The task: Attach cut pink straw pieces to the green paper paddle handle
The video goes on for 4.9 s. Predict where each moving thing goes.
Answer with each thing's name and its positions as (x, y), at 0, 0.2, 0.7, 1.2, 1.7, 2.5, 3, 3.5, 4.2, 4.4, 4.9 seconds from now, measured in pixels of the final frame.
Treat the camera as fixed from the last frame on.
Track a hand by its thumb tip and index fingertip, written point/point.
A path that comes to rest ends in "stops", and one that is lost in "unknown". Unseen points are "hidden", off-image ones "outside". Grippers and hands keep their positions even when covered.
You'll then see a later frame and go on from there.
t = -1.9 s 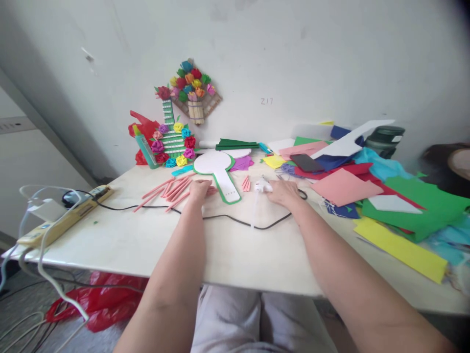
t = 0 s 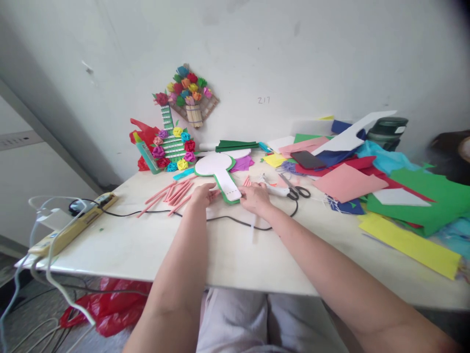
green and white paper paddle: (219, 171) (217, 169) (218, 162) (231, 141) (227, 149) (222, 154) (218, 150) (210, 148) (215, 155) (216, 156) (218, 161)
white hot glue gun: (266, 187) (266, 187) (266, 187) (266, 187) (266, 187) (266, 187) (266, 187) (262, 187) (274, 170) (272, 166) (250, 185)
left hand: (217, 186)/(215, 184) (221, 184)/(217, 186) (223, 180)/(220, 182) (235, 179)/(234, 180) (215, 168)/(215, 174) (226, 177)/(231, 180) (224, 175)/(228, 178) (218, 172)/(222, 175) (221, 176)/(224, 179) (222, 177)/(225, 181) (224, 180)/(226, 182)
right hand: (242, 198)/(237, 192) (241, 198)/(237, 193) (241, 186)/(241, 181) (229, 167)/(234, 173) (239, 173)/(239, 176) (236, 175)/(235, 181) (264, 180)/(260, 177) (271, 192)/(268, 182) (272, 179)/(277, 177) (266, 179)/(271, 180) (247, 196)/(254, 200)

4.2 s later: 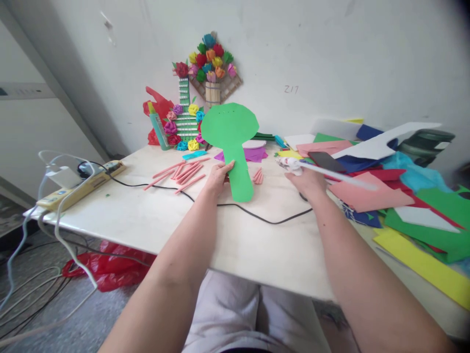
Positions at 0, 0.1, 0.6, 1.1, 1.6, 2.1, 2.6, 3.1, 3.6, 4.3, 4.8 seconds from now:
green and white paper paddle: (231, 139) (232, 140) (233, 147) (234, 140) (219, 135) (221, 138) (216, 133) (161, 106) (166, 112) stops
white hot glue gun: (292, 166) (292, 161) (267, 176) (269, 175) (267, 174) (263, 178) (265, 174) (280, 161) (267, 170) (250, 186) (249, 185)
left hand: (235, 162)/(237, 166) (236, 164)/(238, 168) (237, 166)/(238, 170) (237, 165)/(238, 170) (228, 159)/(231, 163) (230, 161)/(231, 164) (227, 158)/(229, 162) (214, 145)/(215, 154) (216, 145)/(216, 156) stops
right hand: (287, 174)/(293, 174) (282, 173)/(287, 175) (262, 187)/(267, 192) (264, 185)/(270, 192) (262, 184)/(268, 190) (256, 188)/(268, 194) (259, 185)/(268, 191) (267, 170)/(271, 180) (255, 178)/(256, 179) (251, 189)/(254, 187) (252, 189)/(255, 187)

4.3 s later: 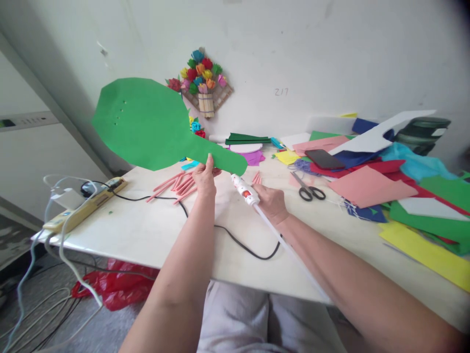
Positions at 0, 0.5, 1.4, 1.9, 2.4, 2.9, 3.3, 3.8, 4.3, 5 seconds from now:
green and white paper paddle: (160, 130) (161, 129) (163, 128) (163, 126) (163, 125) (165, 124) (166, 122) (167, 120) (175, 128) (215, 156)
white hot glue gun: (247, 192) (246, 191) (246, 191) (246, 191) (245, 191) (246, 192) (246, 192) (245, 192) (246, 190) (249, 179)
left hand: (210, 156)/(213, 164) (211, 156)/(213, 166) (213, 157)/(213, 167) (215, 157)/(214, 167) (215, 158)/(215, 168) (215, 158)/(216, 166) (216, 158)/(216, 166) (216, 158)/(217, 165) (216, 159)/(217, 166) (233, 173)/(229, 179)

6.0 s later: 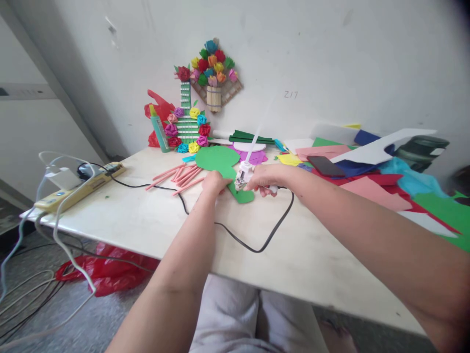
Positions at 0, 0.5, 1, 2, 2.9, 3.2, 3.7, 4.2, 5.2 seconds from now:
white hot glue gun: (245, 176) (244, 175) (244, 176) (257, 174) (254, 175) stops
right hand: (246, 191)/(252, 190) (246, 191)/(253, 190) (246, 192)/(254, 191) (254, 188)/(263, 188) (251, 190)/(259, 189) (250, 191)/(257, 188) (250, 191)/(256, 186) (250, 191)/(257, 188) (252, 188)/(260, 186)

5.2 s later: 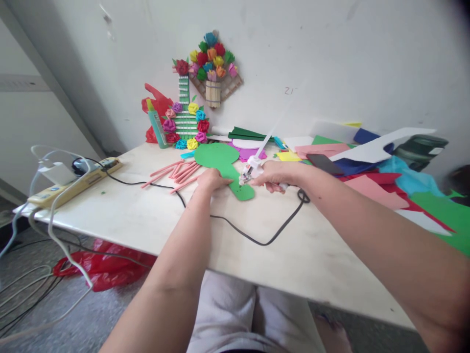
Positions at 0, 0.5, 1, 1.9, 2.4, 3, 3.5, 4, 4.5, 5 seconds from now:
white hot glue gun: (252, 169) (259, 169) (257, 171) (255, 171) (252, 170) (252, 170) (251, 170) (252, 170) (261, 167) (260, 168)
right hand: (250, 185)/(258, 183) (254, 184)/(266, 184) (252, 185)/(263, 185) (251, 186)/(261, 185) (250, 186)/(260, 185) (250, 186)/(259, 184) (249, 186)/(260, 185) (248, 187)/(258, 185) (257, 183)/(269, 183) (255, 184)/(268, 184)

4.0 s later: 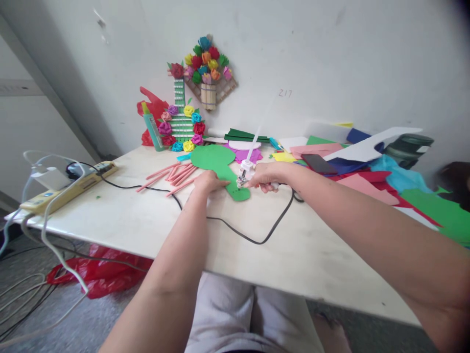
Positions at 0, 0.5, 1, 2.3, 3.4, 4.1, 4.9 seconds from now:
white hot glue gun: (247, 172) (256, 168) (255, 170) (255, 171) (252, 171) (251, 170) (260, 163)
right hand: (244, 188)/(254, 187) (252, 184)/(264, 184) (250, 185)/(263, 185) (249, 183)/(260, 186) (247, 185)/(259, 186) (247, 185)/(257, 184) (252, 180)/(258, 179)

